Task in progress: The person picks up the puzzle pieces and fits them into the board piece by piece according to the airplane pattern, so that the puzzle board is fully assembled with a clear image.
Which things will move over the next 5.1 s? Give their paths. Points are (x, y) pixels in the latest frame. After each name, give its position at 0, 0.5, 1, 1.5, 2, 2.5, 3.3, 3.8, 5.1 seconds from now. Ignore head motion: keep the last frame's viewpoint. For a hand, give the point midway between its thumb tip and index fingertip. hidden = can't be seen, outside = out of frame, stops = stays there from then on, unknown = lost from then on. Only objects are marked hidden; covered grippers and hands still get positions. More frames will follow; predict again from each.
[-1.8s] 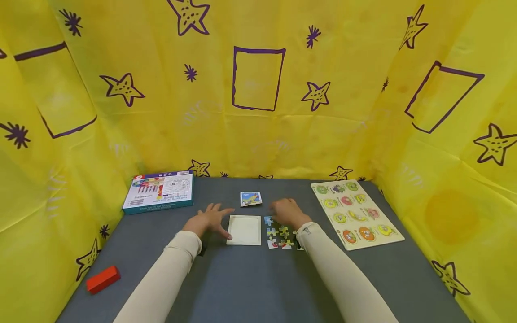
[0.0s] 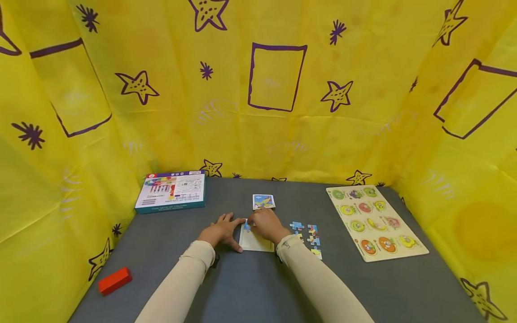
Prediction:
blue cloud edge puzzle piece: (296, 226) (296, 226) (296, 225) (295, 225) (283, 221) (257, 224) stops
right hand: (247, 228) (247, 229) (277, 223) (294, 227) (284, 224) (256, 226) (253, 227) (256, 225) (308, 229)

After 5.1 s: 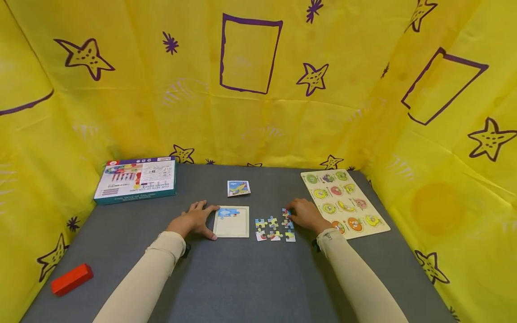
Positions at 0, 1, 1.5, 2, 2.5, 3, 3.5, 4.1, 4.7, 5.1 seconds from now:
red airplane tail puzzle piece: (287, 213) (244, 213) stops
blue and yellow airplane nose puzzle piece: (261, 223) (261, 223) (261, 223) (261, 223) (261, 223) (261, 224) (260, 223) (243, 221) (223, 222) (223, 221)
right hand: (284, 215) (243, 215) (239, 217) (239, 217) (253, 217) (260, 225) (259, 225) (242, 221) (221, 224) (220, 224)

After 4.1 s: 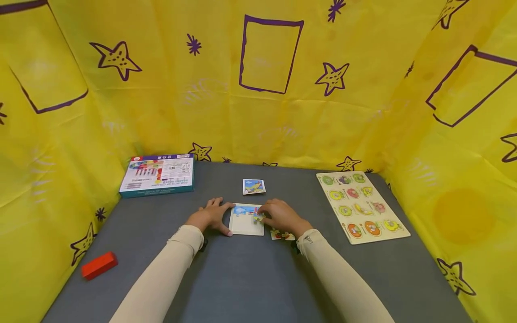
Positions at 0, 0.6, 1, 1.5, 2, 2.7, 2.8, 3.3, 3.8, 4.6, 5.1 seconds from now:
blue and yellow airplane nose puzzle piece: (258, 219) (238, 219) stops
yellow airplane body puzzle piece: hidden (287, 221) (287, 221) (287, 221) (287, 221) (288, 222) (288, 222) (285, 222) (262, 216) (245, 219) (245, 219)
right hand: (256, 218) (236, 221) (235, 220) (236, 220) (238, 220) (285, 221) (287, 223) (283, 222) (262, 215) (243, 219) (244, 220)

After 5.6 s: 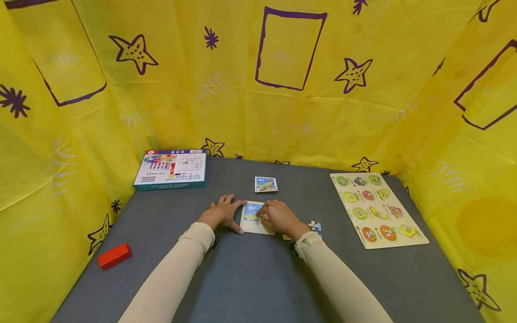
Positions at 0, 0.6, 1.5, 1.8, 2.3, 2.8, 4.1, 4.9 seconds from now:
blue and yellow edge puzzle piece: (316, 226) (315, 226) (314, 225) (309, 222) (279, 217) (268, 219) stops
right hand: (255, 219) (280, 216) (314, 228) (308, 225) (278, 218) (264, 221) (268, 220) (283, 235)

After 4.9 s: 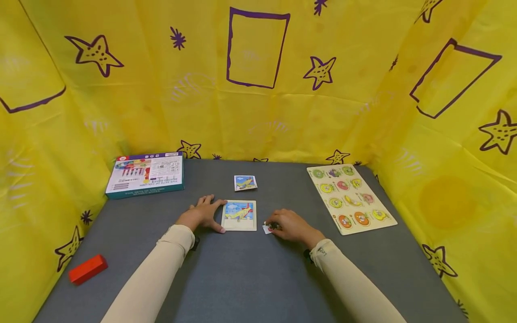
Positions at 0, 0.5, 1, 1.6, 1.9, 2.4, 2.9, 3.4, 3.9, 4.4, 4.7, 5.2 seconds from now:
white and red corner puzzle piece: (267, 229) (263, 226) (236, 223) (227, 224) stops
white, red and yellow edge puzzle piece: hidden hidden hidden hidden hidden hidden (282, 229) (281, 229) (262, 224) (239, 223) stops
right hand: (265, 230) (261, 228) (234, 224) (225, 225) (225, 225) (250, 222) (281, 230) (279, 230) (261, 226) (236, 226) stops

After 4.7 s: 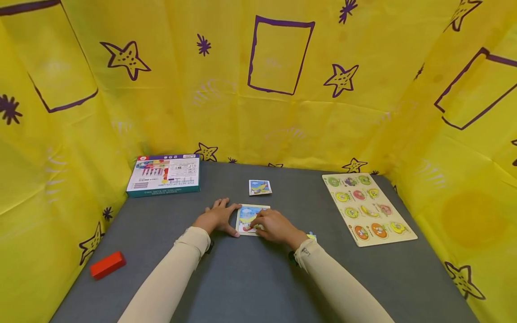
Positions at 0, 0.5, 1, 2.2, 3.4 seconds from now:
pale blue and yellow corner puzzle piece: (312, 237) (312, 237) hidden (306, 234) (263, 228)
right hand: (249, 231) (249, 231) (272, 229) (303, 236) (260, 231)

